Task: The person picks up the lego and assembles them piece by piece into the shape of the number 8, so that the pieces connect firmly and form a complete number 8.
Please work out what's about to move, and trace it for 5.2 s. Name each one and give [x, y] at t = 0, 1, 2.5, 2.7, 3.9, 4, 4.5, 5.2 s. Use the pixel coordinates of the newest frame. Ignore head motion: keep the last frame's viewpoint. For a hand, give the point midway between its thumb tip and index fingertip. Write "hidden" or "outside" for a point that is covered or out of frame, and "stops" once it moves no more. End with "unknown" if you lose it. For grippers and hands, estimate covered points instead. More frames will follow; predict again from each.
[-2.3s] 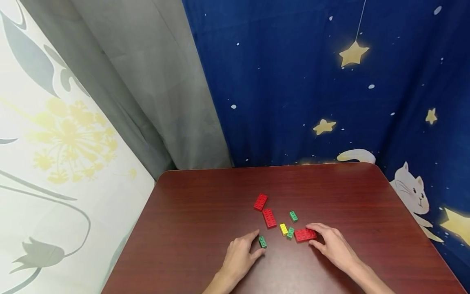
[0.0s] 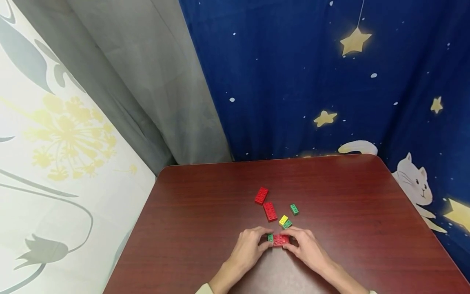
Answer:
right hand: [277, 241] [277, 241] [286, 230] [285, 226] [282, 226] [282, 226] [283, 225] [283, 230]

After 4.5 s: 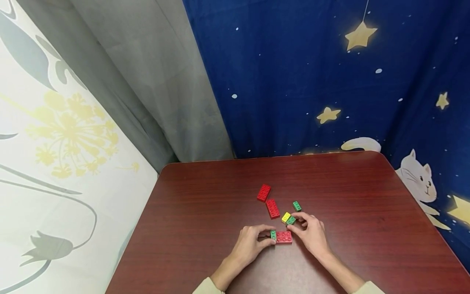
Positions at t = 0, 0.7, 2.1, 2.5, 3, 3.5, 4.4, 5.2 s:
small green lego brick: [291, 220] [290, 225] [289, 234] stops
right hand: [286, 222] [286, 227] [284, 235] stops

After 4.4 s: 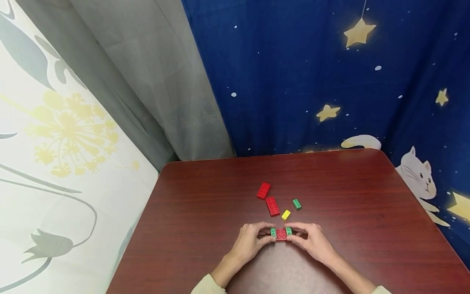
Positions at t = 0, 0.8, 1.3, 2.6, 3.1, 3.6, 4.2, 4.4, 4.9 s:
large red lego brick: [264, 190] [264, 190] [264, 190] [264, 190] [264, 191] [265, 191] [264, 197] [267, 201] [278, 221]
left hand: [272, 234] [272, 234] [272, 234] [258, 192] [260, 192] [260, 194] [257, 199] [259, 204] [268, 222]

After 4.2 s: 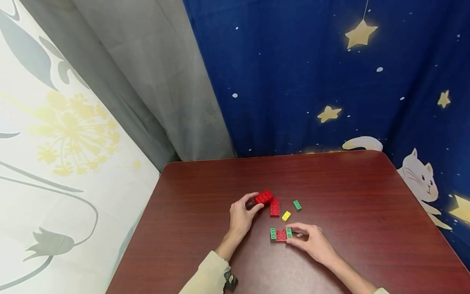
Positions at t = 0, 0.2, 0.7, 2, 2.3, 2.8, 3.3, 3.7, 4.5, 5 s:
large red lego brick: [264, 198] [267, 202] [277, 221] [281, 232] stops
left hand: [257, 200] [259, 205] [268, 223] [271, 232] stops

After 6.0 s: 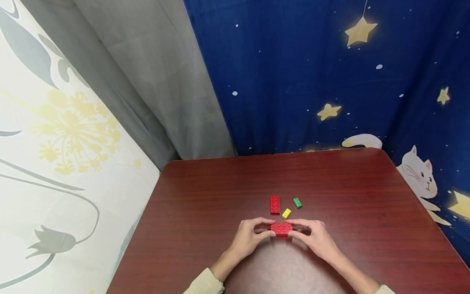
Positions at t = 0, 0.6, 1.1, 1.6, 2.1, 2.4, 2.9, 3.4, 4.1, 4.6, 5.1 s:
small yellow lego brick: [286, 213] [286, 213] [286, 213] [286, 213] [286, 213] [286, 213] [286, 213] [286, 214] [281, 213] [276, 215] [272, 224]
left hand: [272, 229] [272, 229] [272, 229] [271, 221] [277, 207] [283, 208] [286, 213] [285, 214] [280, 214] [276, 219] [273, 226]

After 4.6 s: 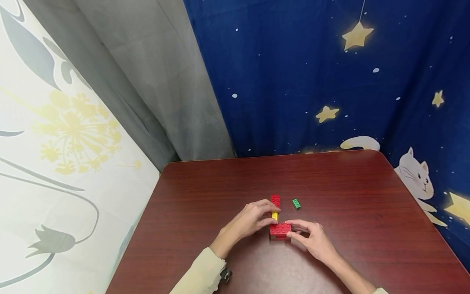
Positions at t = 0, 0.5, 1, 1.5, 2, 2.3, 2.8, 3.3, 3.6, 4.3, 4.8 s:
small yellow lego brick: [275, 216] [271, 224] stops
left hand: [275, 219] [271, 226] stops
right hand: [282, 230] [282, 230] [282, 230] [282, 230] [282, 229] [282, 229] [282, 229] [282, 229] [282, 229] [289, 209] [292, 201]

